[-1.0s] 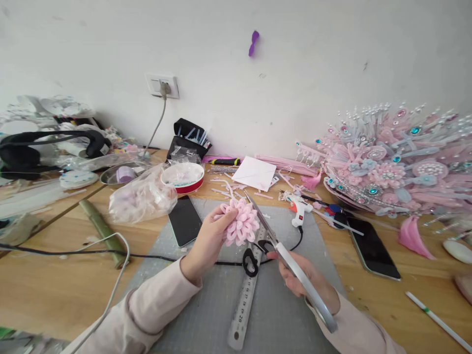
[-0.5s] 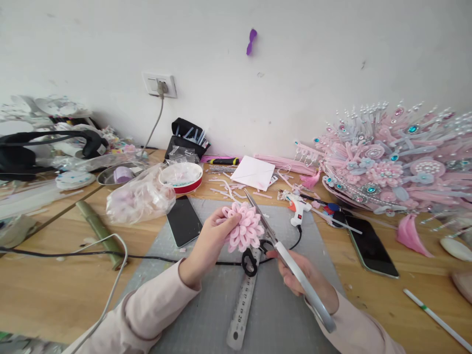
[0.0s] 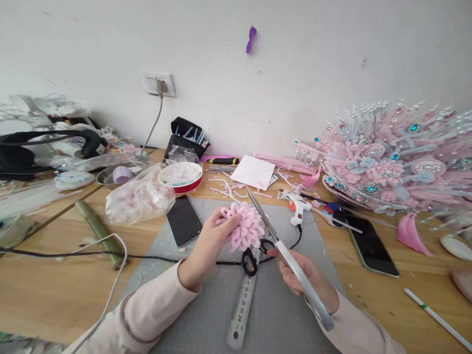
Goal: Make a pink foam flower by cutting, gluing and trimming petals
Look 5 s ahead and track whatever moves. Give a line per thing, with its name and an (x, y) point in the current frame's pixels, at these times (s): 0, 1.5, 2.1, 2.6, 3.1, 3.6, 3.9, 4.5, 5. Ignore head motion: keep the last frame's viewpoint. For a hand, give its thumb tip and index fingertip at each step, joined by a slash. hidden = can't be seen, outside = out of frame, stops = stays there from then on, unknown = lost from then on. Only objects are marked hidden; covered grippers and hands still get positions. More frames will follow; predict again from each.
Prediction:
large silver scissors: hidden (284, 253) (282, 252) (283, 254) (283, 254) (282, 254) (281, 253) (291, 243) (285, 254)

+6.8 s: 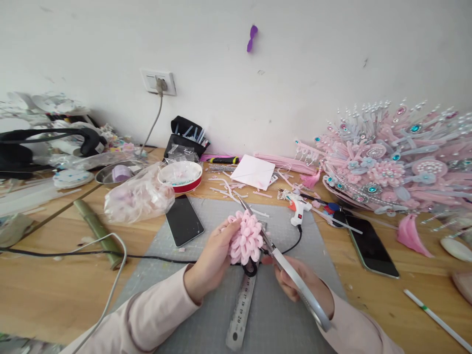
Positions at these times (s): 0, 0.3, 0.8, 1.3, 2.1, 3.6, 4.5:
large silver scissors: (279, 257) (279, 257) (281, 257) (281, 257) (280, 257) (289, 253) (284, 260)
right hand: (279, 272)/(262, 268) (284, 278)/(262, 268) (290, 281)/(261, 267) (292, 281)/(262, 266) (278, 273)/(267, 270) (299, 273)/(266, 260) (293, 281)/(264, 270)

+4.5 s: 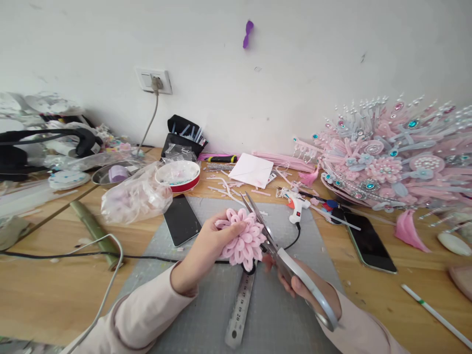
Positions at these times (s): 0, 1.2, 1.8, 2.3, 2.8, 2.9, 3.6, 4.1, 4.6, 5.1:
pink foam flower: (242, 237) (242, 238) (244, 226) (240, 229) (238, 229) (238, 229) (238, 228) (239, 220) stops
large silver scissors: (282, 258) (281, 256) (289, 246) (286, 252) (282, 254) (282, 254) (283, 253) (289, 246) (288, 251) (288, 246)
left hand: (248, 224)/(243, 226) (250, 224)/(245, 224) (249, 226)/(248, 214) (245, 218)/(239, 211) (245, 220)/(236, 212) (245, 220)/(236, 214) (245, 220)/(238, 212) (246, 222)/(244, 213) (229, 206)/(233, 209) (243, 219)/(241, 208)
right hand: (291, 279)/(263, 268) (285, 277)/(265, 268) (296, 261)/(269, 250) (288, 274)/(267, 254) (286, 279)/(266, 256) (284, 281)/(266, 257) (282, 271)/(268, 262) (295, 263)/(269, 251) (299, 271)/(268, 252) (298, 268)/(270, 253)

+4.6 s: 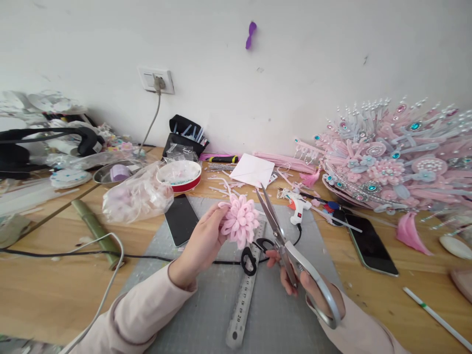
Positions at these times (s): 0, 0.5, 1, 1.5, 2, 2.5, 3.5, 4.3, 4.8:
pink foam flower: (240, 219) (239, 218) (232, 212) (232, 212) (227, 207) (220, 203) (216, 198) (224, 204) (230, 209)
large silver scissors: (289, 252) (290, 247) (285, 253) (282, 252) (284, 251) (282, 256) (280, 257) stops
left hand: (230, 206)/(234, 209) (244, 220)/(243, 208) (231, 206)/(237, 201) (236, 209)/(237, 201) (232, 205)/(230, 197) (225, 200)/(224, 191) (221, 196)/(218, 186) (230, 202)/(225, 192) (236, 207)/(231, 198)
right hand: (301, 272)/(270, 252) (300, 270)/(271, 254) (292, 281)/(267, 258) (288, 278)/(263, 260) (286, 273)/(267, 256) (290, 283)/(263, 269) (290, 278)/(268, 270) (282, 278)/(266, 267) (275, 274)/(263, 264)

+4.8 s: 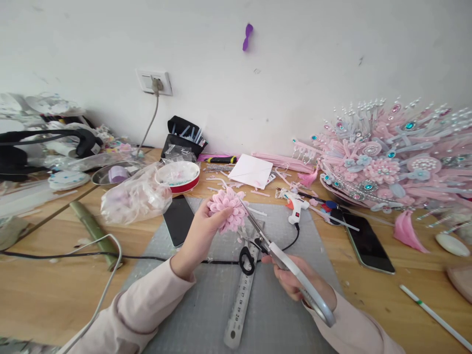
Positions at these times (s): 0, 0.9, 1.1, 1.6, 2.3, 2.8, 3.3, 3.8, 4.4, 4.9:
large silver scissors: (277, 253) (277, 252) (277, 253) (277, 253) (276, 252) (277, 253) (276, 252) (283, 250) (287, 250) (289, 247)
left hand: (234, 207)/(228, 198) (235, 208)/(229, 199) (232, 206)/(228, 197) (234, 208)/(229, 200) (233, 207)/(229, 198) (233, 206)/(231, 199) (229, 204)/(229, 198) (223, 200)/(225, 192) (234, 208)/(235, 205) (235, 208)/(235, 206)
right hand: (273, 273)/(261, 264) (279, 271)/(261, 264) (279, 272)/(260, 262) (275, 273)/(259, 261) (277, 274)/(262, 264) (279, 275)/(265, 264) (284, 276)/(264, 263) (297, 270)/(267, 259) (305, 263)/(265, 259) (301, 277)/(270, 255)

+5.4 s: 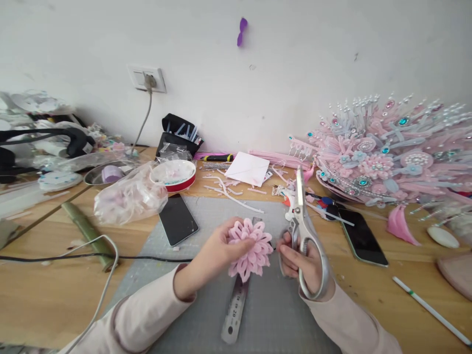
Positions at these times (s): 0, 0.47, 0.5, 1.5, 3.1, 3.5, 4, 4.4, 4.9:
pink foam flower: (249, 248) (255, 262) (255, 262) (254, 251) (245, 239) (240, 235) (245, 240) stops
large silver scissors: (302, 226) (306, 227) (306, 228) (302, 229) (279, 257) stops
left hand: (256, 240)/(251, 234) (268, 256)/(263, 248) (268, 257)/(263, 249) (259, 244)/(258, 236) (245, 229)/(243, 223) (240, 225)/(239, 221) (244, 233)/(242, 227) (242, 234)/(243, 228) (238, 232)/(245, 227)
right hand: (280, 247)/(284, 242) (277, 251)/(285, 243) (277, 252)/(285, 242) (299, 243)/(279, 242) (291, 289)/(257, 264) (297, 296)/(257, 270) (292, 298)/(266, 282) (292, 299)/(258, 272) (292, 298)/(255, 266)

